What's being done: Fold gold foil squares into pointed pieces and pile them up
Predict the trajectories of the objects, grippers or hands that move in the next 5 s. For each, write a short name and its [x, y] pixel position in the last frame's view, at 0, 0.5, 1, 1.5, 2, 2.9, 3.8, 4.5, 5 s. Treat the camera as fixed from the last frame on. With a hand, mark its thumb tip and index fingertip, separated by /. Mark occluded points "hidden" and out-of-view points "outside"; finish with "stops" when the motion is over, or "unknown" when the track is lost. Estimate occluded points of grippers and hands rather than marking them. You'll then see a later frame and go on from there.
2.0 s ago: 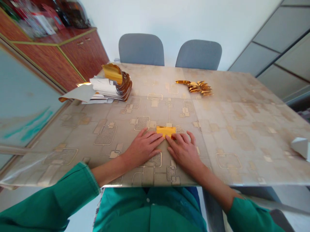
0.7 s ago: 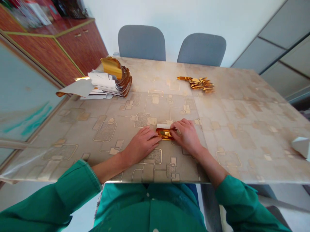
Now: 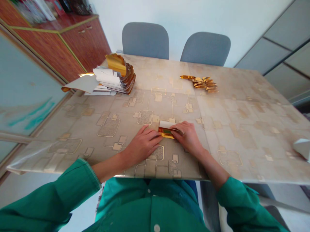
left hand: [159, 143]/[163, 139] [159, 143]/[163, 139] [159, 143]/[162, 139] [157, 137]/[160, 134] [164, 151]/[166, 138] [164, 139]/[162, 138] [163, 135]/[162, 138] [162, 133]/[164, 120] [166, 135]/[167, 130]
right hand: [171, 130]/[169, 132] [171, 130]/[169, 132] [173, 134]/[170, 134] [173, 139]/[169, 139] [175, 146]/[171, 136] [181, 139]/[176, 138] [173, 130]/[172, 120] [171, 126]/[170, 126] [168, 133]/[169, 134]

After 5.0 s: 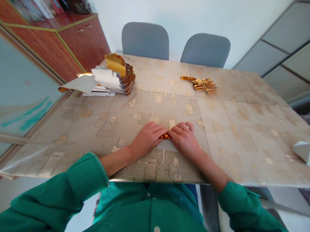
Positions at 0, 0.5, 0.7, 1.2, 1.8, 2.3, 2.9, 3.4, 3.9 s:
gold foil square with white backing: [166, 137] [169, 137] [169, 138] [169, 137] [172, 140] [171, 139] [172, 139] stops
left hand: [166, 138]/[167, 132] [163, 139]/[166, 136] [163, 139]/[167, 134] [163, 140]/[167, 134] [165, 152]/[168, 141] [165, 160]/[171, 150] [168, 147]/[170, 149] [173, 146]/[170, 146] [172, 144]/[168, 145]
right hand: [169, 135]/[169, 137] [174, 143]/[173, 135] [171, 145]/[173, 135] [167, 144]/[171, 135] [177, 142]/[175, 135] [179, 150]/[172, 146] [174, 153]/[173, 147] [177, 149]/[177, 150] [177, 147]/[178, 150]

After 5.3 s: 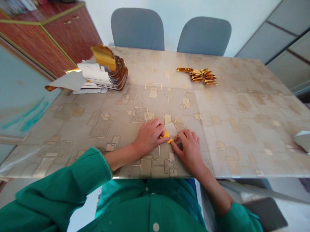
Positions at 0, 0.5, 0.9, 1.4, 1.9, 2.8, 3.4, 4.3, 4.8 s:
gold foil square with white backing: [169, 133] [170, 133] [167, 133] [167, 132] [167, 132] [167, 128] [168, 126] [166, 126] [166, 125]
left hand: [168, 138]/[161, 136] [167, 140]/[165, 139] [163, 148]/[168, 143] [160, 145]/[166, 140] [164, 149]/[170, 143] [160, 142]/[166, 140] [162, 135]/[162, 135] [159, 139]/[167, 136] [159, 139]/[168, 138]
right hand: [173, 143]/[175, 142] [173, 143]/[173, 142] [173, 143]/[173, 142] [173, 142]/[173, 141] [173, 142]/[173, 142] [172, 142]/[169, 140] [169, 140]/[169, 137] [168, 133]/[171, 134] [169, 133]/[171, 134]

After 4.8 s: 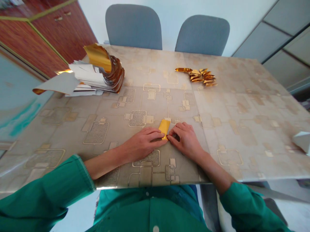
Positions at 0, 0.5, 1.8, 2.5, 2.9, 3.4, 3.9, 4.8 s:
gold foil square with white backing: [166, 128] [165, 129] [167, 129] [168, 128] [165, 131] [165, 135] [163, 134] [163, 130]
left hand: [159, 143]/[169, 142] [158, 144]/[167, 142] [155, 146]/[166, 142] [153, 145]/[163, 138] [153, 147]/[160, 139] [156, 138]/[159, 134] [158, 140]/[160, 130] [155, 133]/[159, 131]
right hand: [169, 136]/[171, 138] [170, 135]/[172, 133] [174, 142]/[164, 135] [172, 148]/[166, 139] [170, 137]/[165, 126] [172, 140]/[167, 133] [165, 137]/[168, 133] [166, 130]/[170, 132]

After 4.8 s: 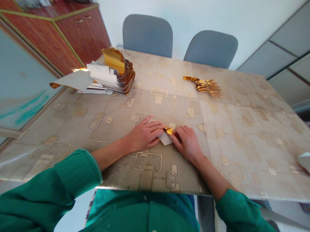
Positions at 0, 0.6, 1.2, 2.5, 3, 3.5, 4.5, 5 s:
left hand: [159, 138]/[163, 135] [161, 142]/[160, 140] [163, 139]/[160, 138] [161, 143]/[161, 141] [163, 139]/[163, 138] [163, 141]/[165, 140] [167, 143]/[162, 140] [164, 140]/[161, 140]
right hand: [170, 136]/[174, 138] [168, 143]/[169, 145] [167, 142]/[168, 142] [170, 154]/[165, 143] [173, 148]/[167, 140] [170, 144]/[165, 142] [169, 142]/[168, 140] [172, 143]/[170, 142]

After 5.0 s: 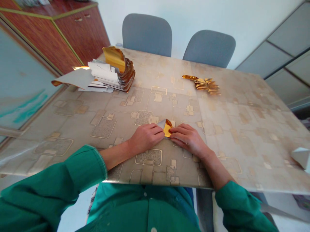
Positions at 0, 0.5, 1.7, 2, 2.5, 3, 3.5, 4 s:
left hand: [164, 136]/[161, 136] [160, 139]/[164, 138] [161, 141]/[165, 137] [161, 141]/[165, 136] [160, 142]/[165, 137] [166, 138]/[165, 137] [162, 138]/[165, 137] [162, 138]/[165, 137]
right hand: [172, 139]/[170, 139] [167, 132]/[168, 133] [168, 131]/[171, 134] [168, 131]/[170, 134] [172, 130]/[175, 130] [173, 130]/[172, 127] [173, 130]/[171, 129] [173, 137]/[170, 135]

